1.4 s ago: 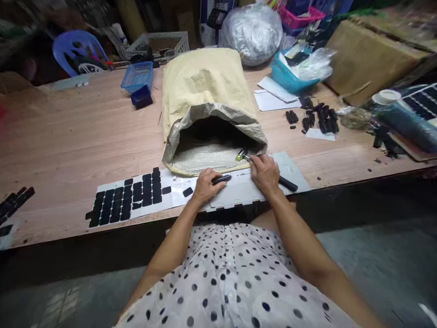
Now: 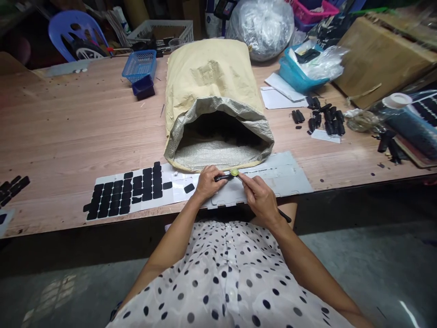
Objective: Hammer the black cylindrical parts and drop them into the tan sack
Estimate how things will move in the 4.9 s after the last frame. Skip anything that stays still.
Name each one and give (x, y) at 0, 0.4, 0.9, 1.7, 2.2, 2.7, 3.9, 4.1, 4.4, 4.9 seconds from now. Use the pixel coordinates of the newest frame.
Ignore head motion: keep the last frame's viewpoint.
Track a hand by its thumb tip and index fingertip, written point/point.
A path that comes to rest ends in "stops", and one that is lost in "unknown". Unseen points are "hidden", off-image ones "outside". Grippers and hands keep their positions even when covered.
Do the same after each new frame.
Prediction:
small mallet with yellow tip: (259, 195) (264, 172) (263, 172) (262, 171) (262, 172) (261, 172) (262, 171) (262, 171) (253, 182) (250, 189)
black cylindrical part: (224, 178) (221, 174) (220, 173) (228, 215) hidden hidden hidden hidden hidden hidden
left hand: (225, 180)/(225, 177) (219, 170)/(219, 179) (218, 169)/(216, 181) (229, 217)/(226, 215) (232, 226)/(233, 227) (199, 140)/(200, 127) (220, 174)/(221, 171) (222, 174)/(222, 171) stops
right hand: (244, 183)/(236, 174) (250, 162)/(246, 157) (249, 163)/(247, 158) (247, 162)/(246, 158) (247, 163)/(245, 160) (247, 163)/(246, 161) (248, 162)/(246, 159) (249, 162)/(246, 159) (244, 171)/(236, 164) (237, 180)/(228, 171)

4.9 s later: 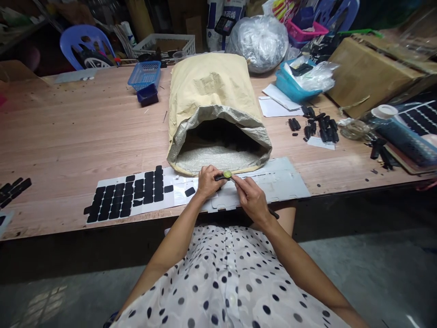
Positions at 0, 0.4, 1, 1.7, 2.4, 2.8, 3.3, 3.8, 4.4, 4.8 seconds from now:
small mallet with yellow tip: (250, 193) (253, 195) (263, 178) stops
black cylindrical part: (221, 177) (222, 177) (223, 177) (219, 176) (223, 220) hidden hidden hidden hidden hidden
black cylindrical part: hidden hidden hidden hidden hidden hidden hidden (204, 145) (222, 179) (224, 182)
left hand: (224, 180)/(224, 177) (224, 179)/(225, 177) (222, 176)/(223, 178) (214, 172)/(217, 180) (224, 220)/(223, 223) (226, 224)/(228, 224) (200, 141)/(202, 139) (205, 150)/(204, 146) (222, 182)/(223, 178) (225, 185)/(227, 180)
right hand: (237, 184)/(229, 176) (241, 183)/(232, 175) (250, 167)/(246, 162) stops

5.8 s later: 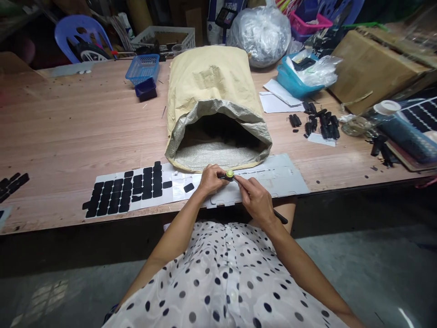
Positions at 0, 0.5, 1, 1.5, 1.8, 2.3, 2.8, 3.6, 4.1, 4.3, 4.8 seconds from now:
small mallet with yellow tip: (255, 196) (264, 188) (265, 177) (266, 176) (264, 176) (265, 176) (264, 176) (265, 176) (258, 185) (253, 193) (254, 194)
black cylindrical part: (225, 177) (225, 177) (223, 174) (229, 186) (224, 218) hidden hidden hidden hidden hidden hidden
left hand: (226, 182)/(226, 180) (225, 181)/(226, 178) (221, 173)/(222, 179) (231, 190)/(229, 189) (226, 221)/(225, 220) (237, 216)/(237, 218) (208, 135)/(204, 134) (220, 179)/(222, 175) (223, 180)/(224, 176) stops
right hand: (240, 183)/(232, 175) (251, 174)/(245, 165) (252, 166)/(250, 161) (252, 166)/(249, 160) (251, 166)/(249, 160) (252, 167)/(249, 161) (252, 167)/(248, 161) (253, 166)/(249, 160) (248, 178)/(241, 168) (241, 183)/(232, 173) (240, 182)/(231, 174)

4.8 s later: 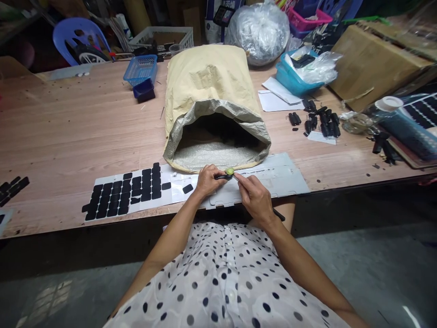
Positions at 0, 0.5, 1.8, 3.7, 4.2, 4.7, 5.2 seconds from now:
small mallet with yellow tip: (254, 194) (265, 184) (264, 176) (263, 178) (264, 173) (252, 185) (248, 197)
black cylindrical part: (223, 177) (221, 176) (217, 198) hidden hidden hidden hidden
left hand: (225, 180)/(226, 177) (224, 178)/(224, 176) (216, 190)/(221, 201) (189, 133)/(190, 126) (221, 180)/(223, 170) (224, 182)/(224, 176) (225, 181)/(224, 180)
right hand: (240, 183)/(231, 174) (253, 171)/(246, 162) (250, 168)/(247, 161) (249, 168)/(246, 161) (250, 164)/(248, 159) (245, 180)/(238, 169) (236, 187)/(227, 176)

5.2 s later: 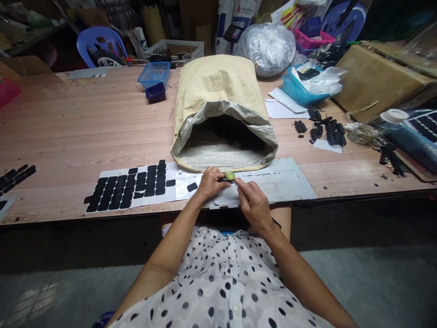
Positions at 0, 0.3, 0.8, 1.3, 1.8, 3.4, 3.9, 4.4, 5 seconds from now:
small mallet with yellow tip: (253, 200) (255, 202) (265, 188) (273, 176) (273, 176) (273, 177) (272, 182) (272, 181) (272, 178)
black cylindrical part: (225, 179) (225, 180) (229, 179) (227, 174) (236, 220) hidden hidden hidden hidden
bunch of black cylindrical parts: hidden hidden hidden hidden hidden hidden hidden (225, 141) (216, 150)
left hand: (229, 183)/(228, 182) (229, 183)/(229, 181) (228, 183)/(229, 179) (223, 172)/(222, 184) (236, 213)/(235, 231) (212, 144)/(210, 139) unknown
right hand: (240, 188)/(231, 177) (241, 188)/(232, 178) (255, 178)/(247, 168) (260, 167)/(255, 161) (259, 166)/(256, 160) (258, 167)/(254, 161) stops

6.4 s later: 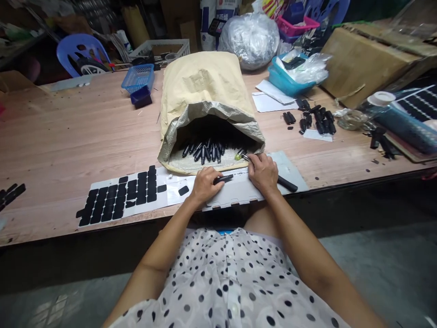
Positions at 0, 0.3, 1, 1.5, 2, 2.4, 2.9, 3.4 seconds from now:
small mallet with yellow tip: (265, 171) (264, 170) (252, 195) (256, 199) (268, 175) stops
black cylindrical part: (223, 179) (223, 179) (223, 179) (222, 180) (225, 179) (222, 176) (229, 198) (232, 217)
left hand: (219, 182)/(221, 179) (221, 183)/(221, 179) (222, 183)/(222, 181) (222, 182)/(222, 181) (221, 179)/(222, 180) (216, 173)/(213, 184) (225, 191)/(225, 209) (231, 210)/(231, 227)
right hand: (250, 162)/(247, 157) (251, 161)/(246, 157) (237, 187)/(226, 177) (242, 187)/(231, 179) (253, 165)/(247, 160) stops

